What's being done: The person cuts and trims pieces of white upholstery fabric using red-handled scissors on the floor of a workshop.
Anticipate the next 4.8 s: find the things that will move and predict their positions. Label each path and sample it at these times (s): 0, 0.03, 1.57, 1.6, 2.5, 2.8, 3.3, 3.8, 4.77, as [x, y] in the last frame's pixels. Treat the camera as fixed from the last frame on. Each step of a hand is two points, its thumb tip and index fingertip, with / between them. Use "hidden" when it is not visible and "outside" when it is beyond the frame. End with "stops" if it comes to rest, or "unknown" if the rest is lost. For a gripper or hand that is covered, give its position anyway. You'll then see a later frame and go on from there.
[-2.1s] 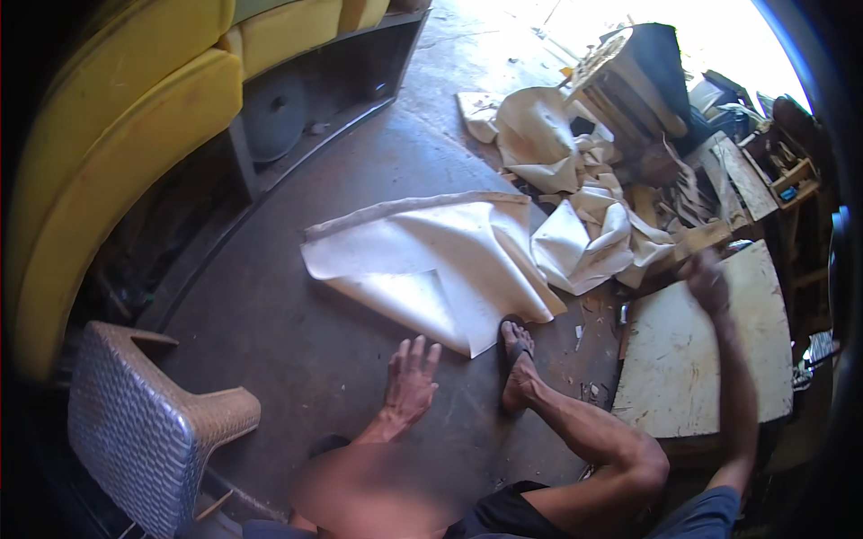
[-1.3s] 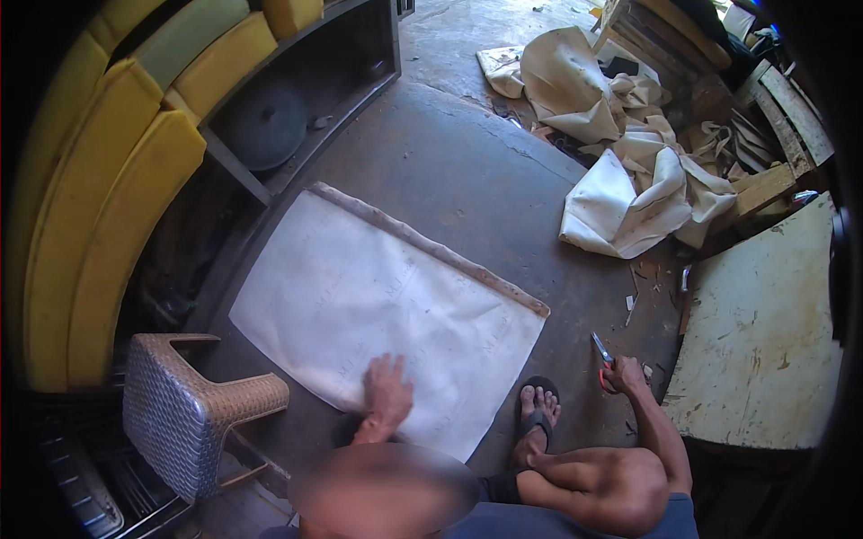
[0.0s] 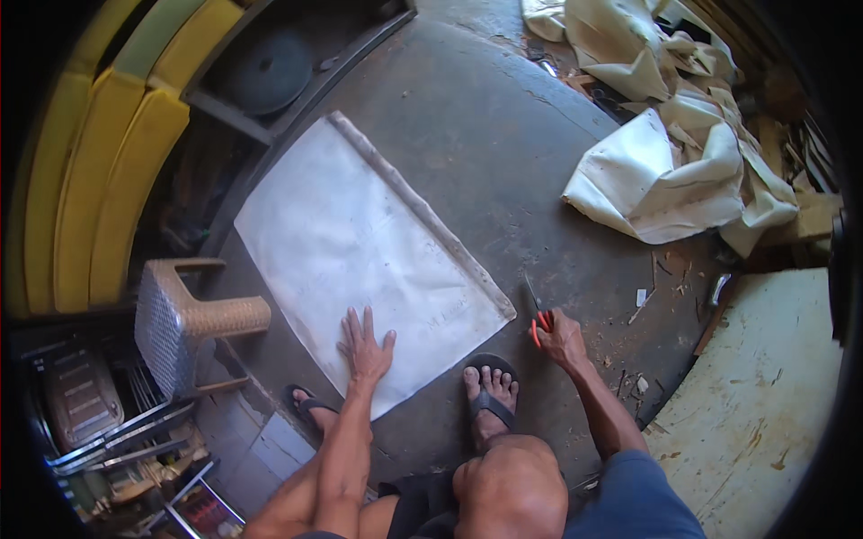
red-handled scissors: [538, 314] [537, 320] [571, 352] stops
long torn white fabric piece: [654, 182] [654, 182] [558, 250] [559, 251] [520, 235] [518, 228] [475, 235] [710, 52] [705, 61]
large white upholstery cover panel: [758, 199] [758, 199] [758, 199] [758, 199] [758, 199] [758, 199] [758, 199] [758, 199] [754, 146]
left hand: [393, 337]/[365, 310] [389, 336]/[362, 309] [403, 298]/[407, 279] [388, 292]/[394, 275] [340, 293]/[337, 273] [341, 285]/[342, 264] [468, 319]/[471, 290] [439, 319]/[442, 298] [380, 307]/[378, 282]
right hand: [536, 324]/[548, 320] [536, 331]/[549, 327] [523, 350]/[527, 311] [533, 345]/[538, 310] [561, 300]/[577, 275] [662, 245]/[674, 235] [466, 322]/[477, 265] [743, 154]/[754, 145] [784, 127]/[774, 131]

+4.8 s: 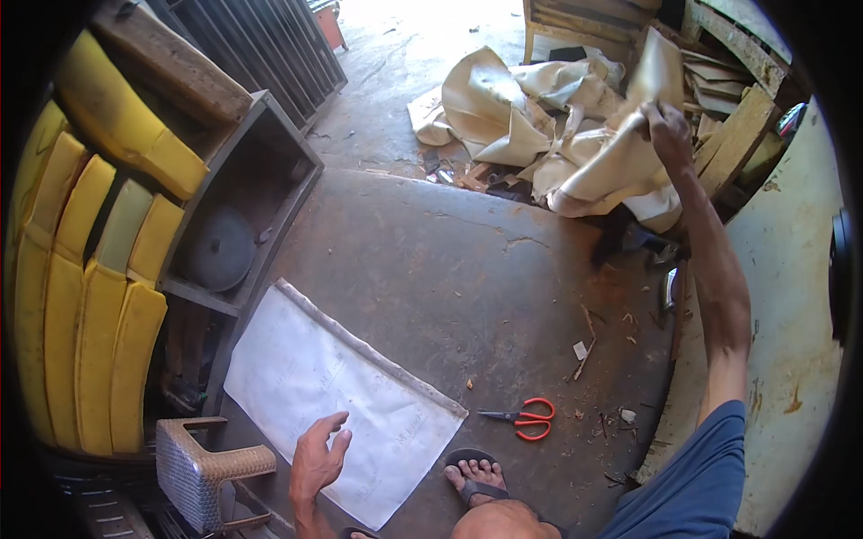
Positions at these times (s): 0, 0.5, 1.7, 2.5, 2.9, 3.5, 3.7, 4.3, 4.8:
large white upholstery cover panel: [623, 151] hidden [411, 317] [441, 315] [430, 324] [417, 317] [415, 309] [417, 313] [399, 312]
left hand: [350, 432]/[345, 414] [324, 331]/[233, 260] [303, 405]/[305, 402] [440, 434]/[441, 421] [401, 415]/[399, 407] [436, 405]/[429, 413] [427, 355]/[426, 394] [446, 353]/[438, 338] [441, 388]/[450, 385]

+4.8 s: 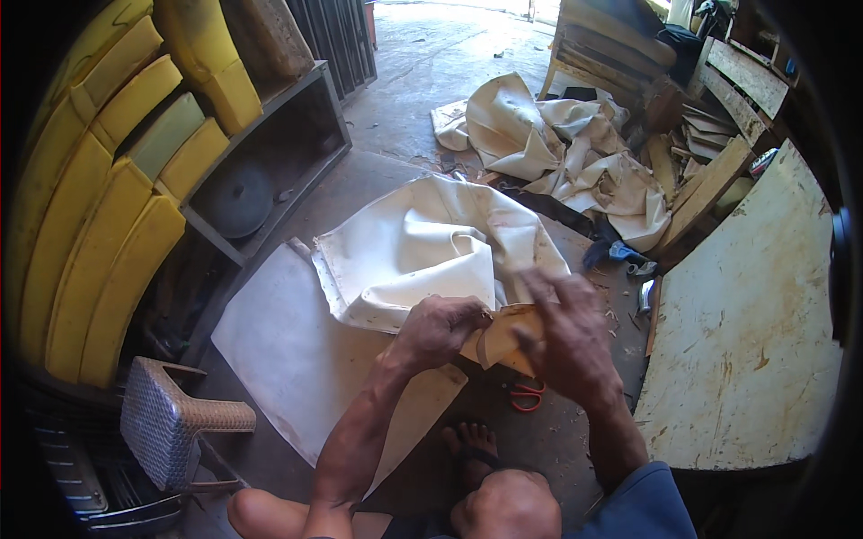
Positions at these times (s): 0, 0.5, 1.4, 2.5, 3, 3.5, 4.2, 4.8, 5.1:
large white upholstery cover panel: [438, 256] [451, 268] [425, 349] [485, 179] [532, 111] [370, 98] [514, 284] [538, 305] [537, 309]
left hand: [476, 318]/[483, 317] [474, 314]/[478, 328] outside/[456, 533] [263, 209]/[261, 201] [298, 184]/[297, 192] [161, 88]/[178, 86] [456, 375]/[442, 354] [255, 282]/[255, 286] [386, 342]/[381, 318]
right hand: [519, 322]/[528, 281] [480, 344]/[493, 353] [486, 530]/[499, 519] [613, 20]/[610, 9] outside unknown

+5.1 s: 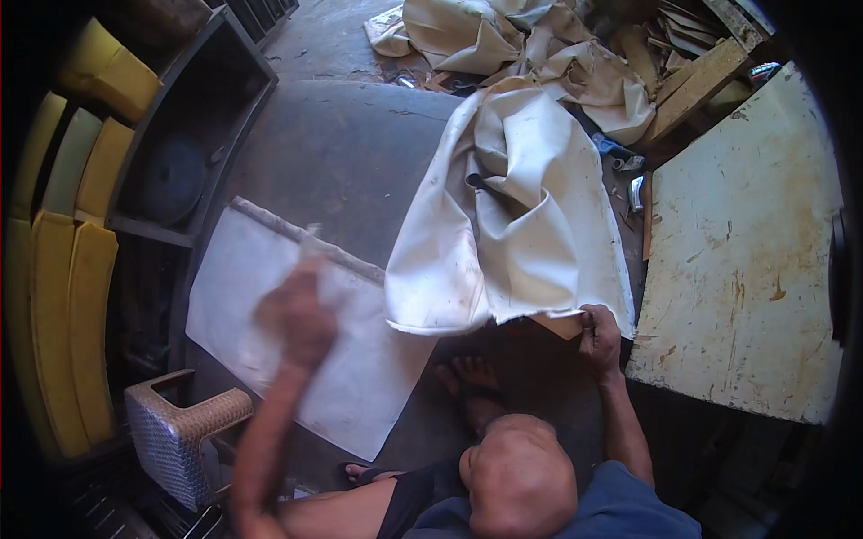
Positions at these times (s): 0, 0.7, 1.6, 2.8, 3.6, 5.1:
large white upholstery cover panel: [510, 222] [492, 216] [457, 250] [429, 280] [425, 336] [408, 343]
crumpled white fabric offcut with seams: hidden hidden hidden [302, 308] [257, 301] [236, 301]
left hand: [339, 299]/[326, 273] [496, 270]/[479, 289] [234, 174]/[251, 204] [364, 349]/[362, 342] [125, 241]/[122, 258] [141, 264]/[153, 289]
right hand: [587, 313]/[584, 311] [492, 315]/[498, 311] [560, 381]/[569, 388] [411, 376]/[406, 365] [635, 363]/[634, 368] [458, 395]/[472, 383]

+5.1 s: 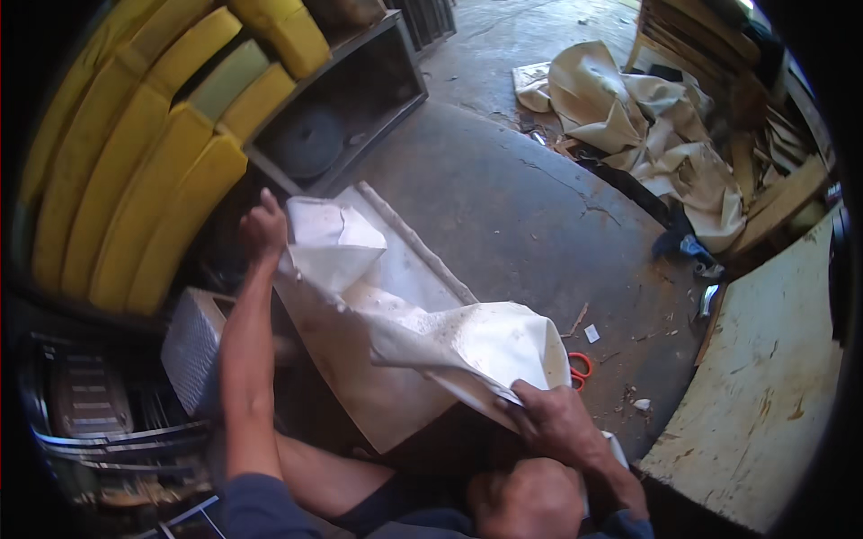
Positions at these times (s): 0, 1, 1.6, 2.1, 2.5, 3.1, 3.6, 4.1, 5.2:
large white upholstery cover panel: [479, 350] [567, 374] [566, 399] [492, 443] [539, 409] [549, 444] [505, 425] [526, 393] [590, 406]
crumpled white fabric offcut with seams: [337, 263] [354, 275] [332, 275] [315, 349] [332, 307] [305, 297] [350, 324] [337, 307] [376, 312]
left hand: [268, 192]/[266, 219] [532, 283]/[542, 250] [506, 298]/[509, 284] outside/[383, 523] [331, 357]/[304, 364] [421, 406]/[439, 336] [443, 461]/[448, 434] [220, 268]/[211, 277] [386, 321]/[373, 290]
right hand: [503, 405]/[518, 402] [582, 300]/[589, 296] [554, 306]/[555, 297] [501, 523]/[509, 495] [576, 358]/[581, 337] [462, 376]/[467, 360] [520, 485]/[518, 469] [607, 368]/[611, 371] [583, 415]/[592, 425]

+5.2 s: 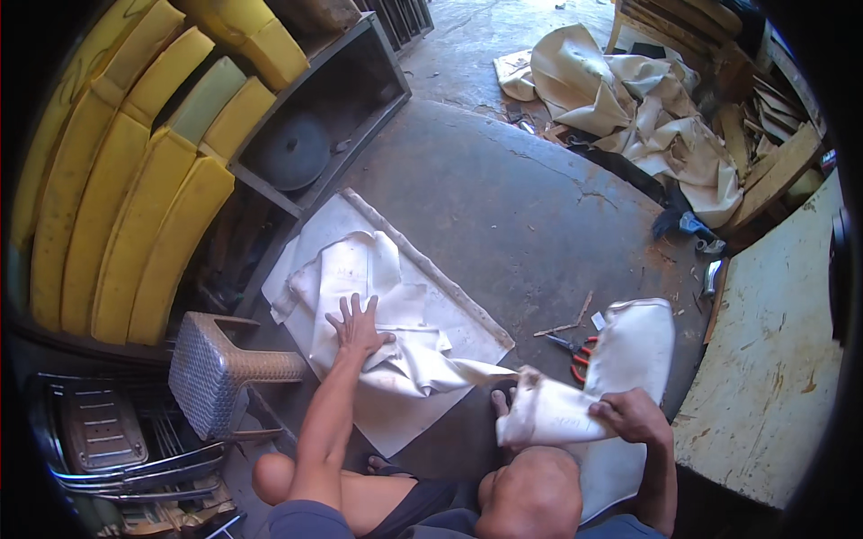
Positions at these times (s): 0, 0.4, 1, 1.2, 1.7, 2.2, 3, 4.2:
red-handled scissors: [577, 354] [577, 354] [577, 354] [577, 354] [577, 354] [577, 354] [577, 354] [577, 387]
large white upholstery cover panel: [600, 398] [571, 392] [593, 391] [595, 396] [572, 387] [569, 384] [430, 258] [392, 229]
crumpled white fabric offcut with seams: [378, 321] [375, 324] [367, 327] [385, 317] [673, 50] [668, 101] stops
small white fabric strip: hidden hidden hidden hidden [427, 354] [419, 289] hidden hidden
left hand: [389, 328]/[373, 298] [509, 374]/[521, 360] [346, 322]/[324, 315] [342, 296]/[333, 287] [556, 308]/[577, 250] [403, 287]/[405, 276] [253, 240]/[255, 226] [406, 288]/[414, 283]
right hand: [594, 407]/[603, 416] [582, 384]/[597, 399] [571, 385]/[582, 397] [556, 391]/[570, 401] [586, 360]/[593, 359] [580, 363]/[590, 365] [599, 342]/[608, 325] [574, 397]/[586, 397]

